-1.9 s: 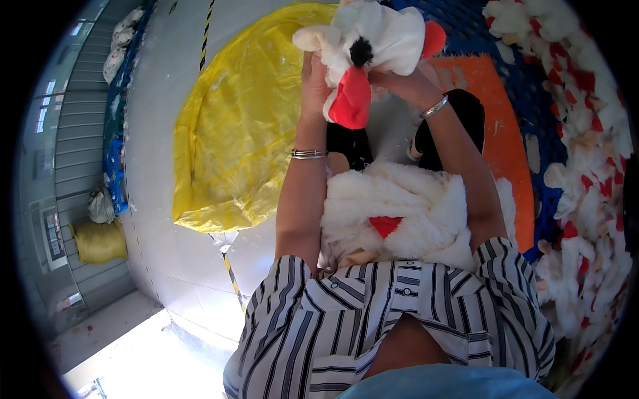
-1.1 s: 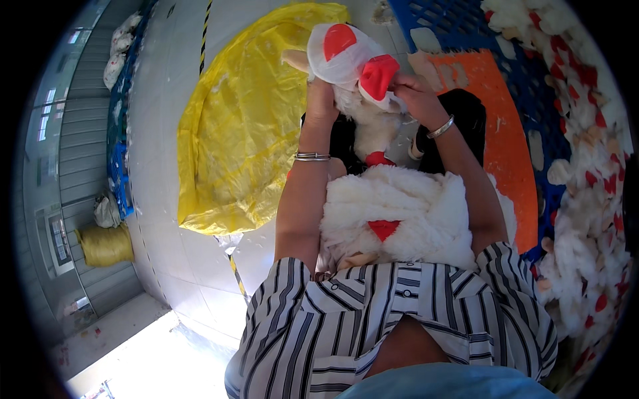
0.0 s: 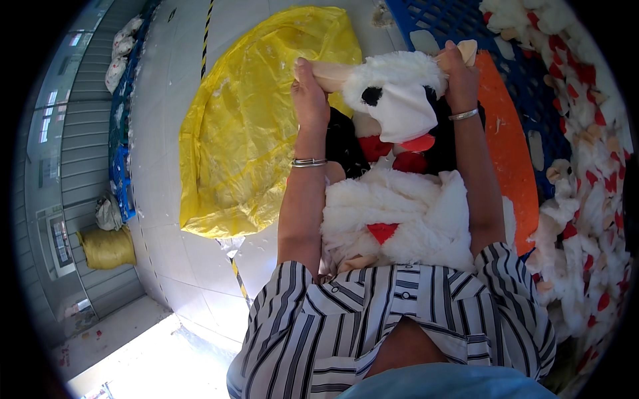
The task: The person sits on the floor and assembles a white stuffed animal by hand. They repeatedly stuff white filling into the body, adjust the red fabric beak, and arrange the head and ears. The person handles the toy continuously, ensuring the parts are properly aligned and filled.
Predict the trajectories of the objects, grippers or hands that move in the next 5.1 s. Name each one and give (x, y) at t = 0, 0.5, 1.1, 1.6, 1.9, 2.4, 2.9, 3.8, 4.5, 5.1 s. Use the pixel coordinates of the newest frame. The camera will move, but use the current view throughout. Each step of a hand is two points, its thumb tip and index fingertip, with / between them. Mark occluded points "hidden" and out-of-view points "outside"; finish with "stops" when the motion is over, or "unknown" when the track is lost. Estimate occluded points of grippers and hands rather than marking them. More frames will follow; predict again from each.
white plush lamb skin with red feet: (394, 100) (404, 100) (406, 111) (374, 106) (377, 106) (375, 108) (373, 115) (371, 114) (366, 102) (375, 97)
left hand: (303, 62)/(314, 63) (316, 72)/(322, 70) (394, 101)/(395, 93) (353, 68)/(371, 72) (348, 66)/(370, 68) (364, 72)/(374, 78) (355, 73)/(361, 80) (360, 70)/(375, 80) (336, 65)/(350, 63) (320, 58)/(331, 49)
right hand: (450, 45)/(444, 51) (480, 48)/(461, 52) (470, 41)/(453, 49) (416, 59)/(410, 67) (405, 67)/(398, 69) (381, 91)/(387, 76) (381, 98)/(383, 88) (365, 102)/(383, 102) (398, 87)/(396, 98) (399, 81)/(396, 80)

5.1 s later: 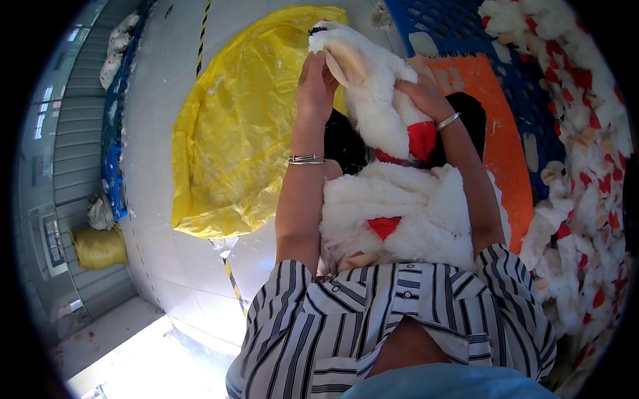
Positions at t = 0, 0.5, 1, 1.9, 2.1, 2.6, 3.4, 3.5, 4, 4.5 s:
white plush lamb skin with red feet: (377, 95) (397, 99) (400, 111) (392, 112) (391, 117) stops
left hand: (324, 52)/(334, 45) (413, 108)/(417, 76) (405, 115)/(416, 89) (384, 81)/(379, 79) (382, 82)/(379, 76) (385, 86)/(381, 84) (386, 84)/(393, 83) (388, 85)/(394, 84) (391, 97)/(385, 96) (383, 88)/(387, 90)
right hand: (401, 79)/(398, 78) (415, 82)/(403, 81) (405, 89)/(397, 84) (426, 64)/(418, 65) (400, 78)/(400, 76) (401, 83)/(400, 78) (399, 89)/(395, 84) (397, 91)/(393, 85) (412, 81)/(410, 72) (409, 82)/(417, 73)

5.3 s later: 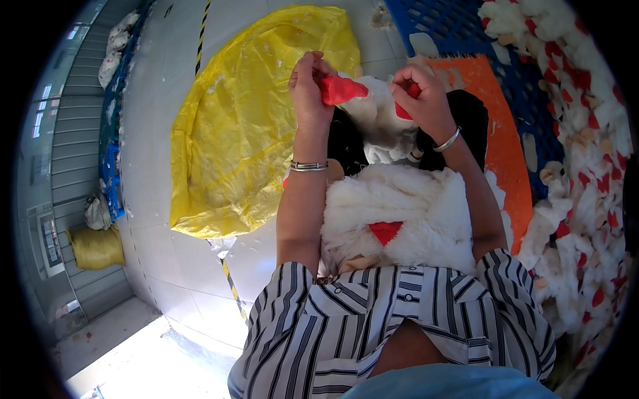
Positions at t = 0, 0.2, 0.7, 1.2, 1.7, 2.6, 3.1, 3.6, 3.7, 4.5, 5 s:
white plush lamb skin with red feet: (381, 113) (378, 122) (378, 119) (385, 122) (388, 115) (374, 35) (388, 105) hidden hidden hidden hidden
white plush lamb skin with red feet: hidden hidden hidden hidden hidden (401, 189) (401, 189) (401, 189) (401, 189) (457, 67) (340, 68)
left hand: (309, 56)/(322, 56) (328, 54)/(341, 54) (346, 58)/(356, 55) (379, 81)/(381, 74) (371, 70)/(368, 70) (257, 1)/outside (358, 44)/(359, 51) (354, 45)/(359, 48) (364, 47)/(369, 49) (358, 60)/(384, 80) (287, 39)/(326, 23)
right hand: (390, 90)/(395, 84) (373, 106)/(380, 94) (384, 96)/(384, 86) (394, 84)/(389, 66) (405, 80)/(410, 73) (522, 28)/(511, 12) (385, 142)/(376, 127) (549, 58)/(530, 27) (437, 126)/(420, 93) outside (370, 74)/(364, 69)

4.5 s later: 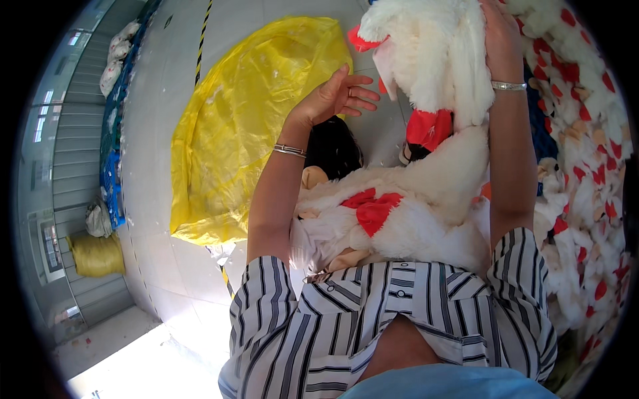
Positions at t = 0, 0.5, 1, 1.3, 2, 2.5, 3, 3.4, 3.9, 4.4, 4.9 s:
white plush lamb skin with red feet: (434, 65) (323, 73) (381, 101) (387, 108) (375, 110) (372, 110) (384, 127) (375, 124) (367, 126) (370, 117) (361, 122)
left hand: (344, 66)/(371, 85) (276, 49)/(313, 32) (364, 98)/(365, 76) (372, 101)/(377, 85) (279, 71)/(287, 66) (285, 84)/(285, 80) (390, 113)/(384, 103) (362, 93)/(362, 96) (347, 85)/(354, 97) (357, 86)/(362, 92) (338, 82)/(351, 84)
right hand: outside (354, 78)/(349, 74) (381, 77)/(373, 63) (394, 82)/(385, 70) (452, 45)/(447, 55) (440, 44)/(437, 57) (409, 52)/(412, 69) (420, 30)/(419, 40) (359, 98)/(359, 92) (372, 77)/(379, 72) (343, 108)/(359, 106)

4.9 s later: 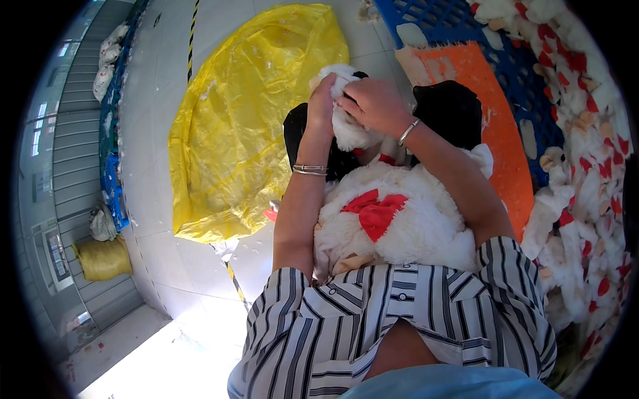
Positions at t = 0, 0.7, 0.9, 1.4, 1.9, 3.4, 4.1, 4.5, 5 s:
white plush lamb skin with red feet: (357, 120) (347, 101) (364, 90) (358, 82) (388, 87) (377, 111) (379, 117) (376, 112) (363, 115)
left hand: (332, 75)/(346, 76) (301, 62)/(320, 57) (325, 68)/(336, 79) (304, 20)/(317, 15) (358, 85)/(355, 66) (369, 82)/(358, 73) (372, 81)/(368, 83) (369, 78)/(369, 75) (358, 90)/(360, 87)
right hand: (338, 104)/(355, 100) (371, 81)/(370, 103) (407, 44)/(395, 60) (379, 78)/(378, 68) (427, 39)/(412, 31) (375, 72)/(384, 75) (378, 76)/(380, 73) (382, 66)/(378, 77) (393, 77)/(385, 61)

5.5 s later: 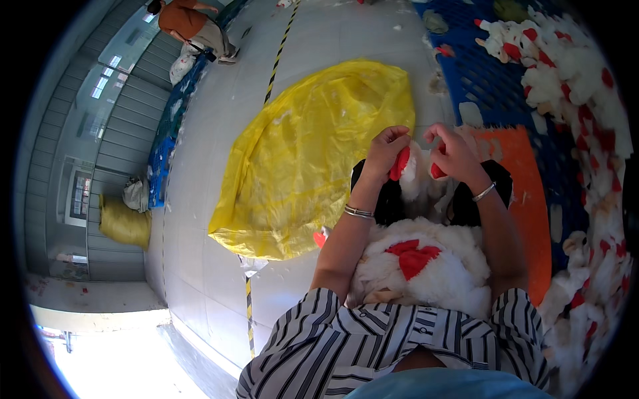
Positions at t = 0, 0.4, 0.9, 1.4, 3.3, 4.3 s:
white plush lamb skin with red feet: (419, 175) (428, 176) (430, 179) (429, 184) (433, 190) (416, 147)
left hand: (411, 136)/(411, 132) (424, 145)/(423, 138) (424, 147)/(427, 143) (418, 150)/(424, 144) (424, 160)/(421, 168) (377, 89)/(392, 85)
right hand: (435, 149)/(433, 143) (431, 150)/(433, 146) (434, 152)/(440, 146) (435, 157)/(441, 152) (435, 155)/(444, 152) (426, 168)/(427, 154)

